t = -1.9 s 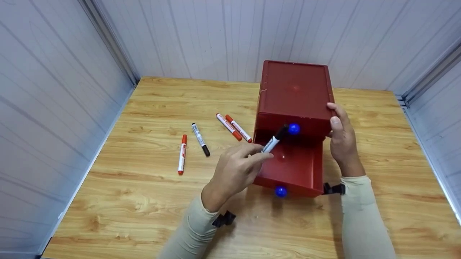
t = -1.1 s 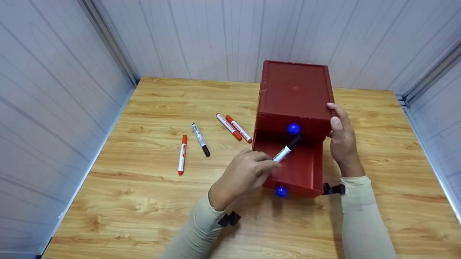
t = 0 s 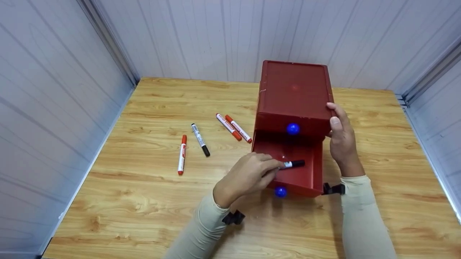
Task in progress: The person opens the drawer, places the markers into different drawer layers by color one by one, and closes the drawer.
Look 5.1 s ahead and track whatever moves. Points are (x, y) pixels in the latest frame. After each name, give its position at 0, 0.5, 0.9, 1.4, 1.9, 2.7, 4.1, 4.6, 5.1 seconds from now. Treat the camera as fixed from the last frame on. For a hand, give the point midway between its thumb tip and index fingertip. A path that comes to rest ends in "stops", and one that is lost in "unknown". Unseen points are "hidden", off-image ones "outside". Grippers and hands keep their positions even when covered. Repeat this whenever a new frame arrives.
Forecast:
white marker with black cap: (284, 165) (278, 155) stops
left hand: (279, 167) (271, 161) (256, 157) (237, 156) (224, 153) (205, 150) (209, 150) stops

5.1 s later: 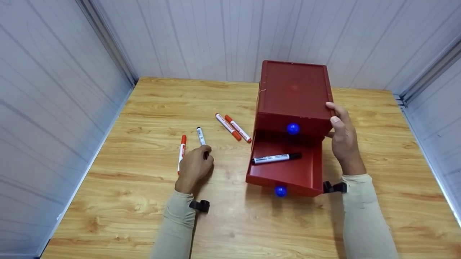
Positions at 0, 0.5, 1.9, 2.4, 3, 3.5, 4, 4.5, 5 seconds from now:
white marker with black cap: (203, 143) (199, 145) (210, 144) (209, 140) (210, 138) (214, 139) (212, 138) (210, 139) (217, 140)
left hand: (208, 152) (209, 153) (201, 150) (200, 146) (203, 143) (207, 145) (208, 146) (209, 146) (216, 147)

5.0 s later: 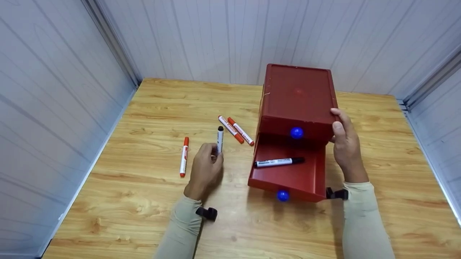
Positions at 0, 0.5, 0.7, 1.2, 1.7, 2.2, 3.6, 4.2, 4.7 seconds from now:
white marker with black cap: (220, 142) (234, 144) (237, 144) (241, 143) (250, 141) (269, 146) (286, 172) (285, 172) (285, 184)
left hand: (218, 149) (231, 152) (233, 152) (238, 150) (244, 145) (262, 150) (276, 168) stops

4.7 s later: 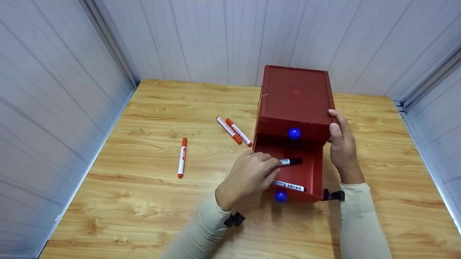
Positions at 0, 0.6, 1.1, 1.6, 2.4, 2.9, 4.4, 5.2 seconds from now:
white marker with black cap: (281, 163) (281, 163) (281, 163) (281, 163) (278, 157) (278, 155) (278, 146) (279, 146)
white marker with black cap: (282, 184) (282, 184) (282, 184) (282, 184) (287, 178) (288, 175) (287, 161) (282, 162)
red drawer with blue knob: (287, 170) (287, 170) (287, 170) (287, 170) (288, 164) (288, 162) (289, 155) (289, 155)
left hand: (276, 166) (282, 175) (283, 184) (281, 185) (282, 178) (283, 175) (285, 167) (286, 173)

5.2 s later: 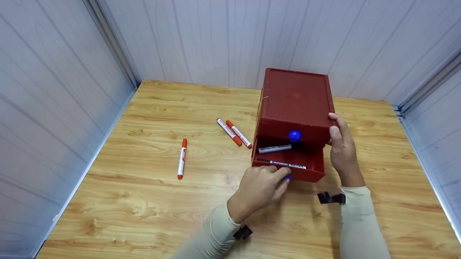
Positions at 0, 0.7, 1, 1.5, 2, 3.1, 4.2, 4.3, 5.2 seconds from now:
white marker with black cap: (279, 148) (279, 148) (280, 147) (279, 143) (276, 138) hidden hidden hidden hidden
red drawer with blue knob: (289, 157) (289, 156) (289, 156) (289, 153) (289, 150) stops
left hand: (286, 175) (289, 176) (289, 175) (288, 168) (288, 162) (289, 151) (281, 156) stops

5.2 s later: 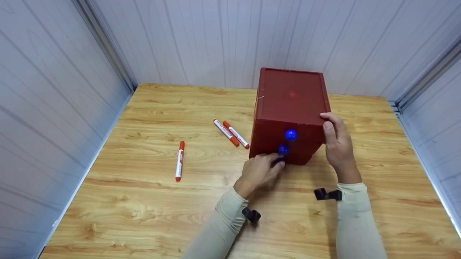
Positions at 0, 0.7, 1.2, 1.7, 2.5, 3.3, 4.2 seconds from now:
left hand: (281, 158) (280, 161) (279, 162) (281, 162) (280, 166) (280, 174) (279, 179)

